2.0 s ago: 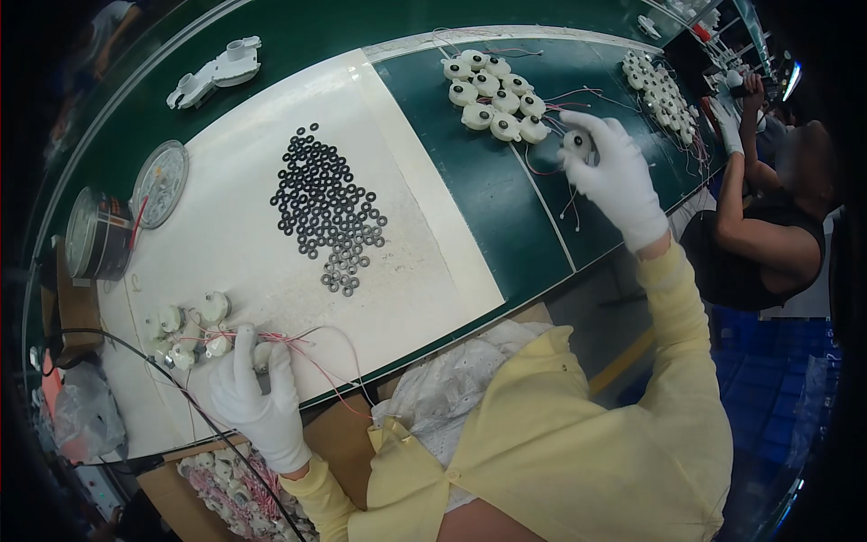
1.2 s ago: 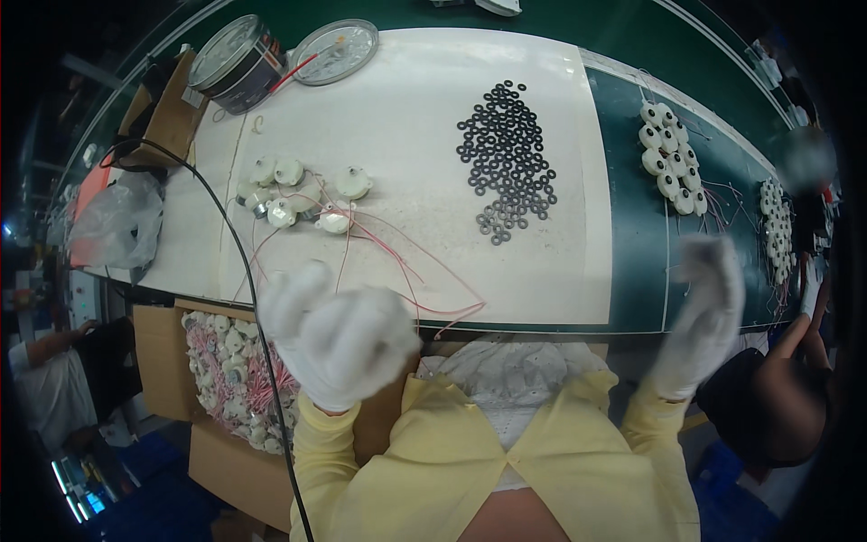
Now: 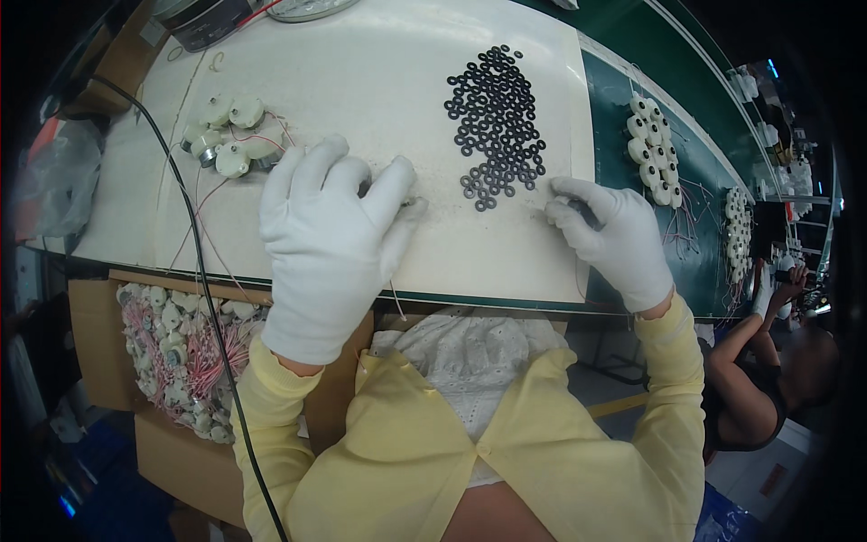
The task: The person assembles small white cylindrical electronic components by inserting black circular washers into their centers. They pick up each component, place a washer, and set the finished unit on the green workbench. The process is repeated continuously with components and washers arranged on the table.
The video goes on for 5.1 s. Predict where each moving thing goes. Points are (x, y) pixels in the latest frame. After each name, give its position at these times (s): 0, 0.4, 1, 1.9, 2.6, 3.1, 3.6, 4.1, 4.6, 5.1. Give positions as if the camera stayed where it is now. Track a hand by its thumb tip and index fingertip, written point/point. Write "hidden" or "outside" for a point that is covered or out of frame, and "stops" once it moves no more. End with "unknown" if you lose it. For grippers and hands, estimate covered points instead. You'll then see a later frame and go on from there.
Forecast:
white cylindrical motor with wires: (569, 213) (564, 196) (557, 230) (587, 208) (672, 229) (671, 217) stops
white cylindrical motor with wires: hidden hidden hidden (387, 214) (376, 227) (484, 265) (605, 313) (578, 236) (559, 228) (542, 199)
white cylindrical motor with wires: (327, 163) (327, 163) (327, 163) (327, 163) (327, 163) (327, 163) (327, 163) (327, 163) (331, 174) (397, 227)
left hand: (402, 206)/(400, 174) (405, 212)/(407, 157) (411, 217)/(408, 160) (386, 214)/(395, 164) (383, 227)/(394, 177) (450, 347)/(473, 327) (326, 89)/(320, 32) (322, 118)/(317, 84) (339, 177)/(322, 146) (398, 228)/(396, 191)
right hand: (552, 220)/(557, 189) (561, 197)/(554, 175) (558, 244)/(560, 213) (560, 222)/(589, 185) (652, 241)/(672, 212) (696, 249)/(699, 227) (645, 270)/(567, 285) (567, 232)/(581, 201) (556, 232)/(551, 197) (539, 209)/(536, 177)

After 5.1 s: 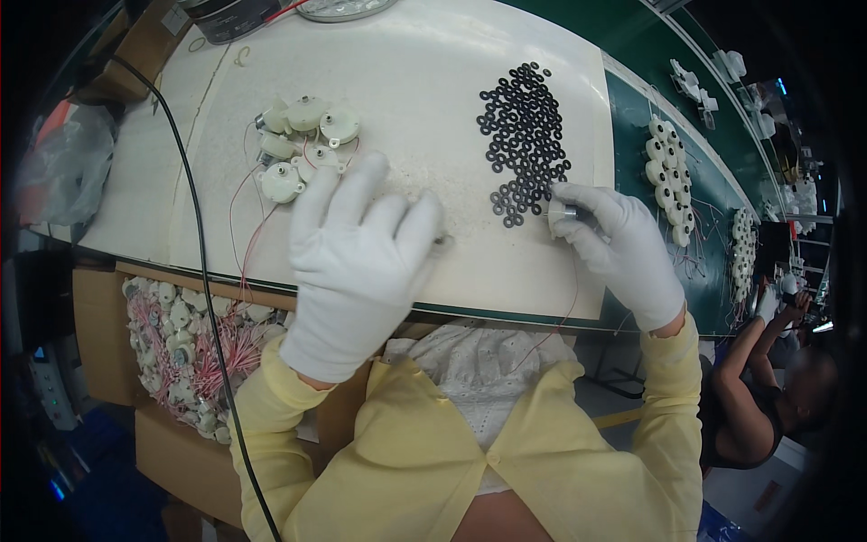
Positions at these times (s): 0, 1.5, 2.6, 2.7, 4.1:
white cylindrical motor with wires: (564, 217) (574, 266) (658, 234) (666, 232) (671, 229)
white cylindrical motor with wires: (431, 240) (458, 252) (451, 251) (454, 260) (577, 229)
left hand: (423, 238)/(426, 202) (457, 255)/(457, 216) (427, 250)/(447, 212) (434, 261)/(450, 223) (381, 162)/(383, 118)
right hand: (560, 226)/(559, 194) (555, 277)/(573, 253) (634, 235)/(641, 220) (646, 241)/(653, 228) (585, 221)/(563, 199)

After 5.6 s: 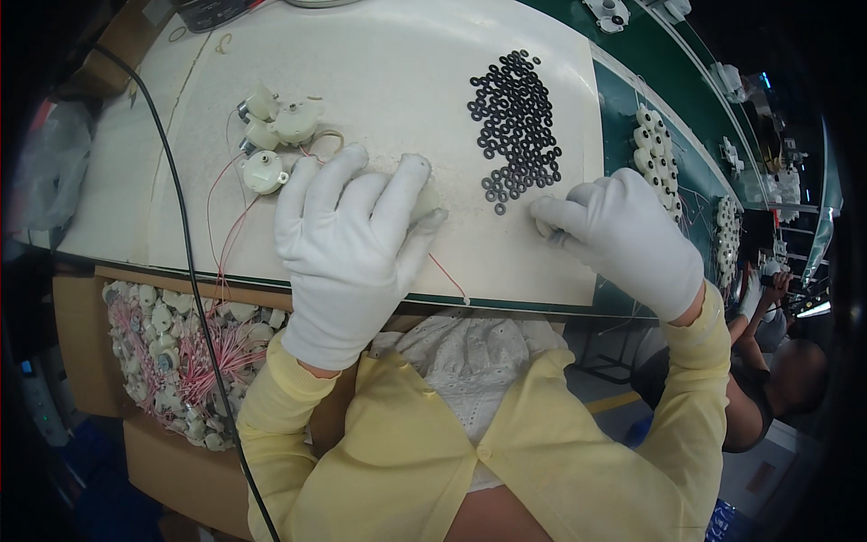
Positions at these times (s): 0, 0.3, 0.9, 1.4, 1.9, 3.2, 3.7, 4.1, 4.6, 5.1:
white cylindrical motor with wires: (549, 224) (560, 192) (580, 255) (642, 229) (648, 196) stops
white cylindrical motor with wires: hidden (399, 203) (383, 201) (431, 248) (639, 294) (531, 190) (547, 230) (602, 201) (609, 241) (622, 170)
white cylindrical motor with wires: hidden hidden hidden hidden hidden (406, 237) (401, 238) (383, 230) (374, 229) (371, 231)
left hand: (414, 218)/(416, 160) (408, 211)/(406, 160) (386, 210)/(388, 159) (433, 263)/(459, 207) (365, 189)/(357, 138) (405, 243)/(404, 194) (398, 242)/(401, 196) (388, 236)/(392, 191) (374, 225)/(378, 187) (370, 227)/(374, 191)
right hand: (569, 231)/(545, 209) (592, 221)/(581, 198) (591, 265)/(601, 252) (640, 229)/(634, 198) (648, 234)/(605, 277) (543, 202)/(526, 180) (566, 233)/(555, 222) (613, 227)/(599, 193) (598, 247)/(616, 222) (615, 169)/(626, 169)

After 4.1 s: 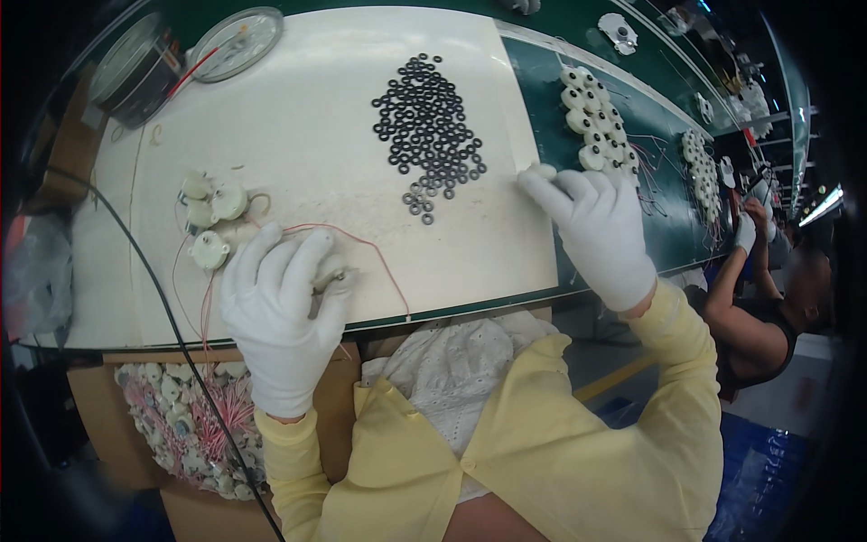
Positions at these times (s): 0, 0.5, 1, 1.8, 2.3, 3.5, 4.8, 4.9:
white cylindrical motor with wires: (540, 180) (559, 218) (557, 140) (576, 140) stops
white cylindrical motor with wires: (327, 272) (320, 273) (318, 276) (519, 208) (513, 229) (484, 214) (528, 187) (522, 161)
white cylindrical motor with wires: (229, 203) (229, 203) (229, 203) (271, 219) (299, 229) (306, 240) (298, 234) (298, 234)
left hand: (336, 275)/(321, 236) (321, 269)/(311, 235) (318, 272)/(307, 240) (251, 182)/(222, 152) (310, 229)/(295, 191) (320, 237)/(303, 195) (299, 241)/(286, 196) (300, 241)/(288, 196)
right hand: (562, 203)/(535, 173) (553, 226)/(562, 197) (552, 141)/(564, 138) (502, 208)/(488, 190) (520, 252)/(512, 218) (492, 227)/(478, 205) (531, 196)/(521, 168) (528, 169)/(517, 144)

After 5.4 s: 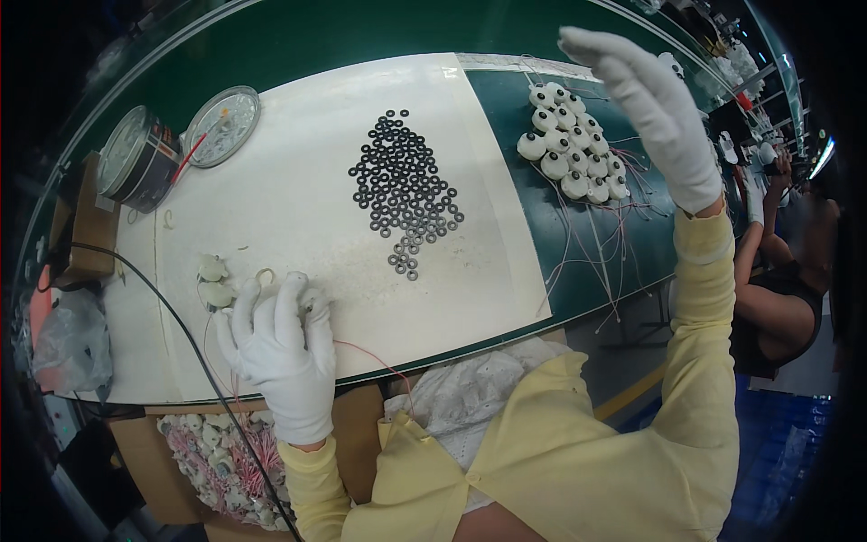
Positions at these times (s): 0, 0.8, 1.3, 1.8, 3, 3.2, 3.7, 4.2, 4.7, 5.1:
white cylindrical motor with wires: (310, 302) (476, 235) (467, 252) (451, 238) (425, 252) (439, 253) (463, 269) (460, 240) (489, 284) (499, 248)
white cylindrical motor with wires: hidden hidden (339, 264) hidden (346, 293) (346, 293) (341, 296) (328, 292) (329, 295) (324, 299)
left hand: (312, 305)/(298, 274) (229, 257)/(202, 232) (343, 267)/(325, 245) (367, 297)/(358, 263) (404, 321)/(379, 295) (404, 323)/(379, 296) (397, 321)/(378, 300) (384, 315)/(370, 297) (374, 320)/(368, 300) (369, 322)/(364, 303)
right hand: (604, 73)/(565, 37) (465, 258)/(464, 221) (469, 264)/(453, 239) (460, 242)/(442, 216) (443, 257)/(429, 235) (463, 256)/(450, 243) (478, 276)/(469, 256) (486, 255)/(458, 234) (541, 321)/(534, 274) (487, 272)/(499, 234)

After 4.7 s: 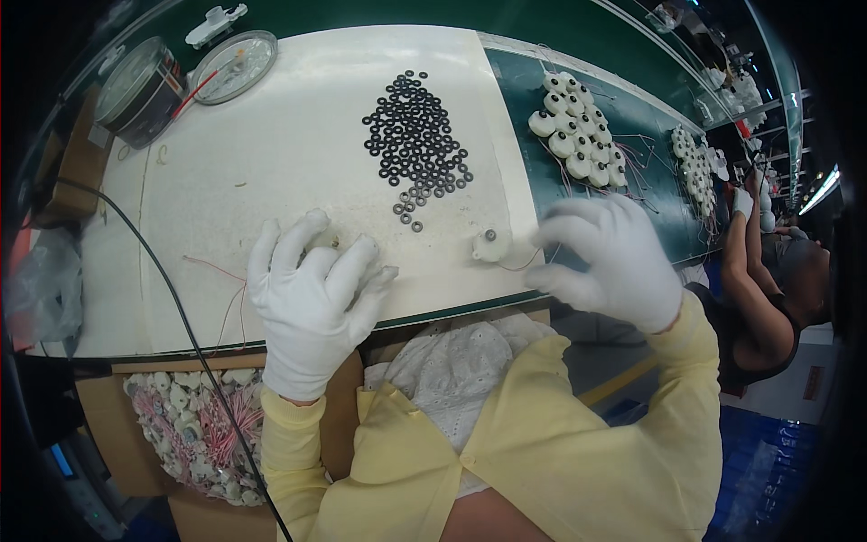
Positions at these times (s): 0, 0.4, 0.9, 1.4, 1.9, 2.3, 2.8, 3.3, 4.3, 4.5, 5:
white cylindrical motor with wires: (492, 245) (501, 214) (533, 143) (538, 125) (531, 145) (531, 145) hidden hidden hidden hidden hidden
white cylindrical motor with wires: (327, 241) (320, 244) (321, 244) (319, 242) (314, 245) (318, 243) (314, 244) (359, 287) (477, 235) (466, 233) (446, 223)
left hand: (370, 273)/(368, 249) (365, 274)/(363, 253) (361, 274)/(362, 252) (357, 273)/(361, 252) (357, 277)/(356, 254) (352, 274)/(360, 250) (352, 273)/(358, 252) (383, 289)/(344, 221) (358, 243)/(350, 204) (400, 299)/(401, 256) (406, 298)/(399, 249)
right hand: (540, 287)/(537, 240) (487, 237)/(503, 201) (518, 159)/(529, 125) (520, 135)/(540, 85) (512, 120)/(517, 77) (561, 82)/(564, 49) (515, 151)/(504, 123) (517, 189)/(505, 92) (478, 243)/(471, 223) (467, 245)/(455, 223) (445, 234)/(435, 206)

